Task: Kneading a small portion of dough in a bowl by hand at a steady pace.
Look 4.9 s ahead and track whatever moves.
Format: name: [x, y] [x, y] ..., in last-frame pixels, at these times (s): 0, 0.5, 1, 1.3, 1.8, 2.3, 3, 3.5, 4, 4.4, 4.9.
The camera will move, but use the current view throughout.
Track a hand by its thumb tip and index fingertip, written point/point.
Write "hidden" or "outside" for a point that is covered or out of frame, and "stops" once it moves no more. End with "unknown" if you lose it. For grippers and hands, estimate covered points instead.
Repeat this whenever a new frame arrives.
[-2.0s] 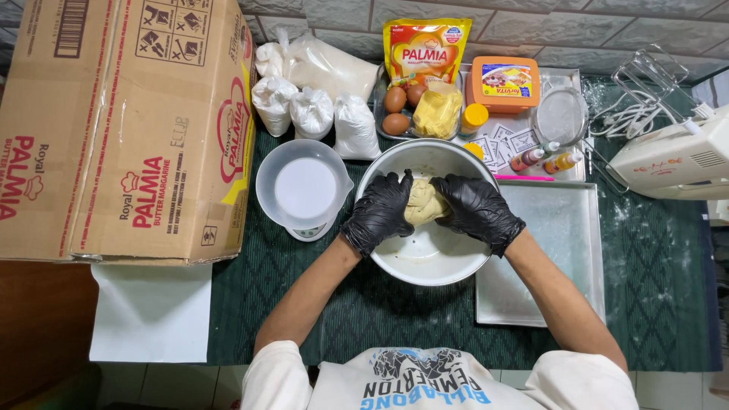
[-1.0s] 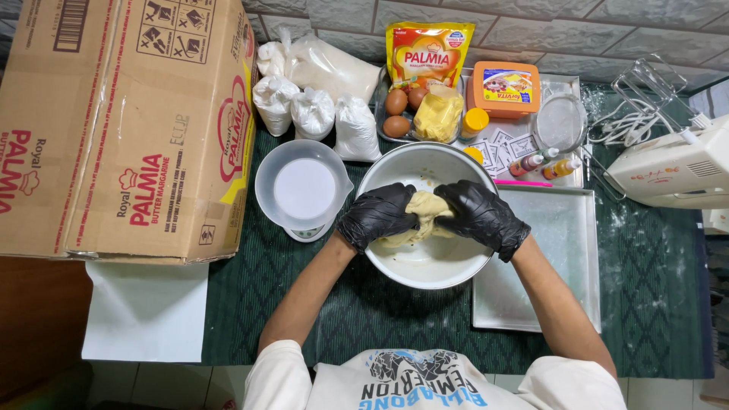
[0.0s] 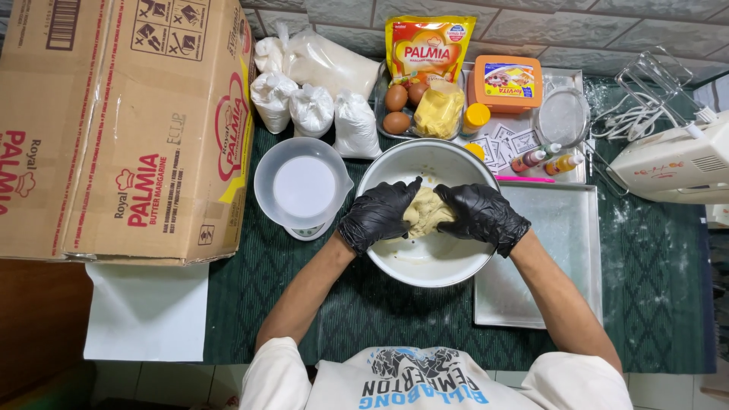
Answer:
pale yellow dough lump: [426, 212] [421, 207] [422, 202] [425, 205] [422, 216] [421, 212] [422, 237] [416, 223] [415, 229] stops
left hand: [406, 225]/[418, 177] [416, 213]/[418, 164] [425, 242]/[410, 167] [419, 232]/[412, 177] [417, 218]/[410, 199] [422, 233]/[410, 187] [418, 238]/[422, 213] [412, 196]/[409, 183] [412, 197]/[404, 192] [419, 210]/[415, 201] [411, 212]/[403, 208]
right hand: [433, 226]/[440, 200] [439, 209]/[438, 175] [436, 220]/[431, 174] [433, 222]/[440, 191] [432, 216]/[435, 180] [444, 205]/[436, 181] [436, 220]/[436, 209] [439, 203]/[445, 191] [426, 204]/[428, 195] [428, 202]/[430, 183] [429, 201]/[434, 197]

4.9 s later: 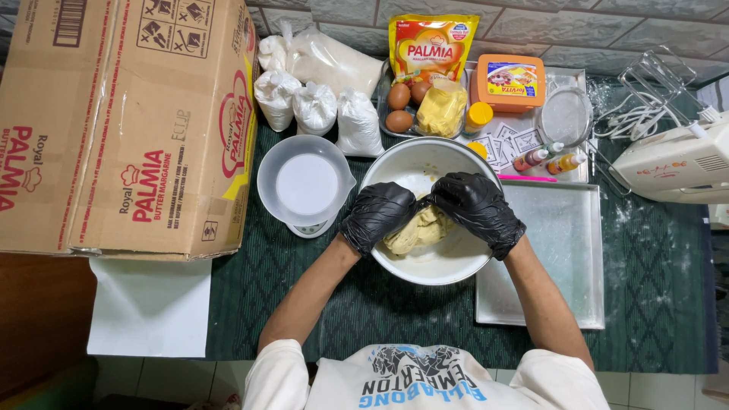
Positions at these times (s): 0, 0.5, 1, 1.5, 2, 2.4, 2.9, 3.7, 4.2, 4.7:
pale yellow dough lump: [418, 227] [418, 227] [418, 227] [418, 224] [421, 229] [420, 226] [431, 219] [418, 219] [427, 201] [428, 223]
left hand: [414, 210]/[407, 206] [414, 207]/[408, 204] [416, 210]/[409, 208] [410, 204]/[414, 184] [421, 179]/[415, 199] [411, 209]/[416, 193] [428, 247]/[419, 192] [433, 200]/[426, 187] [418, 233]/[421, 172] [419, 224]/[432, 193]
right hand: [433, 198]/[438, 195] [430, 200]/[426, 192] [430, 201]/[437, 198] [448, 232]/[437, 189] [441, 239]/[442, 211] [442, 234]/[442, 202] [440, 221]/[443, 189] [442, 237]/[447, 211] [438, 216]/[440, 172] [448, 229]/[449, 200]

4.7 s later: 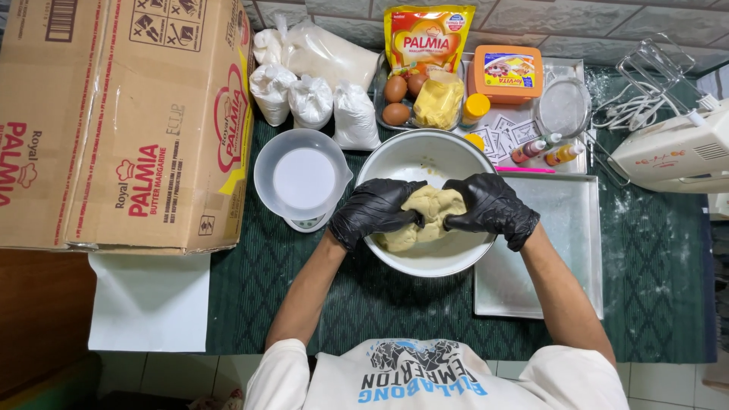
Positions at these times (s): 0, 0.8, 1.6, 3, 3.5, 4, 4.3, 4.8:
pale yellow dough lump: [425, 215] [418, 203] [423, 203] [426, 207] [419, 196] [423, 197] [424, 217] [422, 198]
left hand: [415, 215]/[428, 184] [409, 198]/[417, 173] [412, 243]/[410, 170] [413, 235]/[413, 179] [419, 202]/[408, 169] [404, 232]/[410, 164] [423, 240]/[417, 187] [409, 206]/[408, 180]
right hand: [445, 221]/[446, 192] [445, 193]/[441, 171] [437, 216]/[432, 173] [431, 213]/[451, 201] [434, 184]/[435, 154] [435, 215]/[437, 185] [436, 223]/[448, 207] [436, 217]/[428, 172]

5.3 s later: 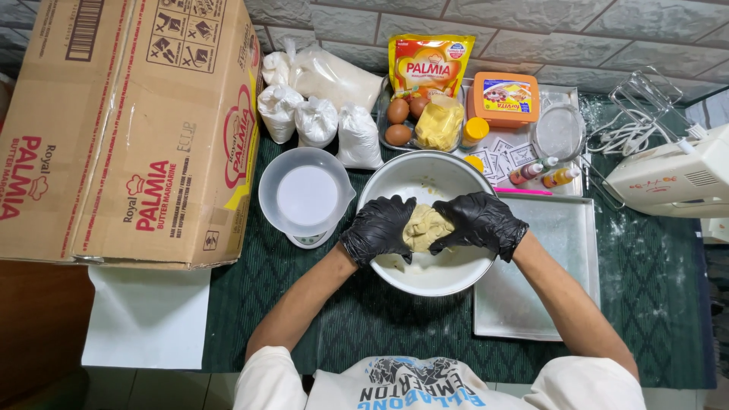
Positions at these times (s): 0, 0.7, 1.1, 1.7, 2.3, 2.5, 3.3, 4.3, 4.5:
pale yellow dough lump: [425, 228] [425, 212] [425, 221] [420, 220] [424, 220] [424, 231] [419, 212] [422, 214] [427, 214]
left hand: [410, 255]/[414, 200] [411, 220]/[412, 181] [412, 255]/[411, 188] [410, 219]/[408, 200] [408, 246]/[414, 194] [412, 247]/[419, 215] [421, 217]/[411, 181] [414, 217]/[418, 191] [414, 230]/[413, 189]
right hand: [431, 244]/[444, 221] [440, 234]/[429, 185] [438, 237]/[435, 196] [435, 214]/[427, 189] [437, 241]/[434, 200] [438, 244]/[439, 218] [425, 228]/[425, 192] [433, 216]/[433, 192] [434, 233]/[435, 192]

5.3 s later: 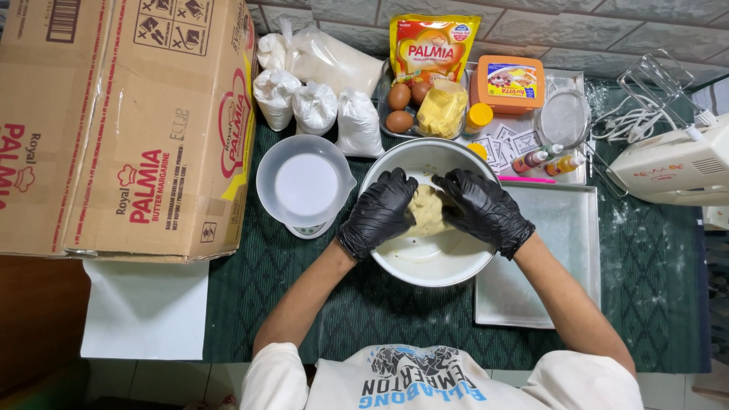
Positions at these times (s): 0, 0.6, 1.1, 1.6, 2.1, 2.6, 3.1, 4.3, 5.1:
left hand: [413, 214]/[411, 185] [419, 228]/[415, 193] [410, 204]/[412, 181] [411, 227]/[413, 174] [420, 230]/[414, 186] [416, 250]/[413, 177] [424, 246]/[417, 192] [416, 190]/[407, 198] [422, 205]/[412, 200]
right hand: [444, 213]/[440, 183] [444, 234]/[433, 185] [443, 208]/[437, 178] [442, 219]/[439, 185] [444, 220]/[436, 185] [445, 238]/[434, 184] [434, 233]/[452, 217] [441, 205]/[444, 194] [430, 198]/[440, 199]

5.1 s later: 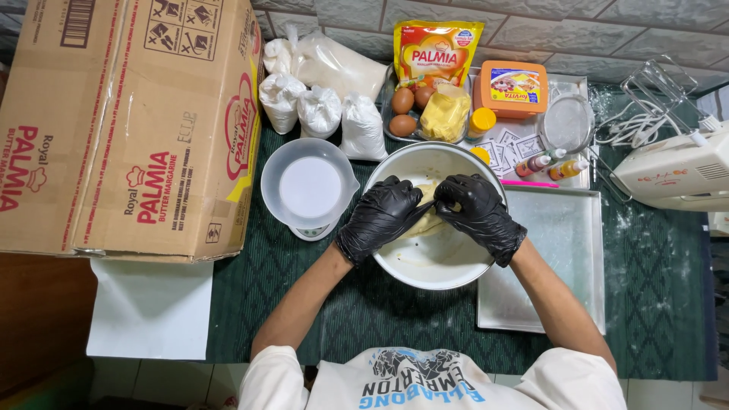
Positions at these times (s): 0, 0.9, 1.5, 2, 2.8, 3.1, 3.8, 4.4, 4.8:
pale yellow dough lump: [424, 214] [431, 221] [427, 208] [429, 209] [430, 225] [431, 206] [430, 228] [427, 205] [426, 206]
left hand: [423, 209]/[413, 204] [409, 238]/[418, 199] [411, 189]/[407, 182] [416, 207]/[415, 184] [416, 232]/[414, 199] [417, 204]/[414, 183] [417, 244]/[415, 200] [414, 228]/[418, 177] [418, 224]/[422, 181]
right hand: [431, 202]/[442, 203] [447, 239]/[444, 205] [447, 218]/[451, 201] [438, 232]/[447, 194] [445, 236]/[447, 213] [444, 205]/[446, 188] [445, 247]/[436, 204] [447, 213]/[438, 184] [445, 221]/[437, 186]

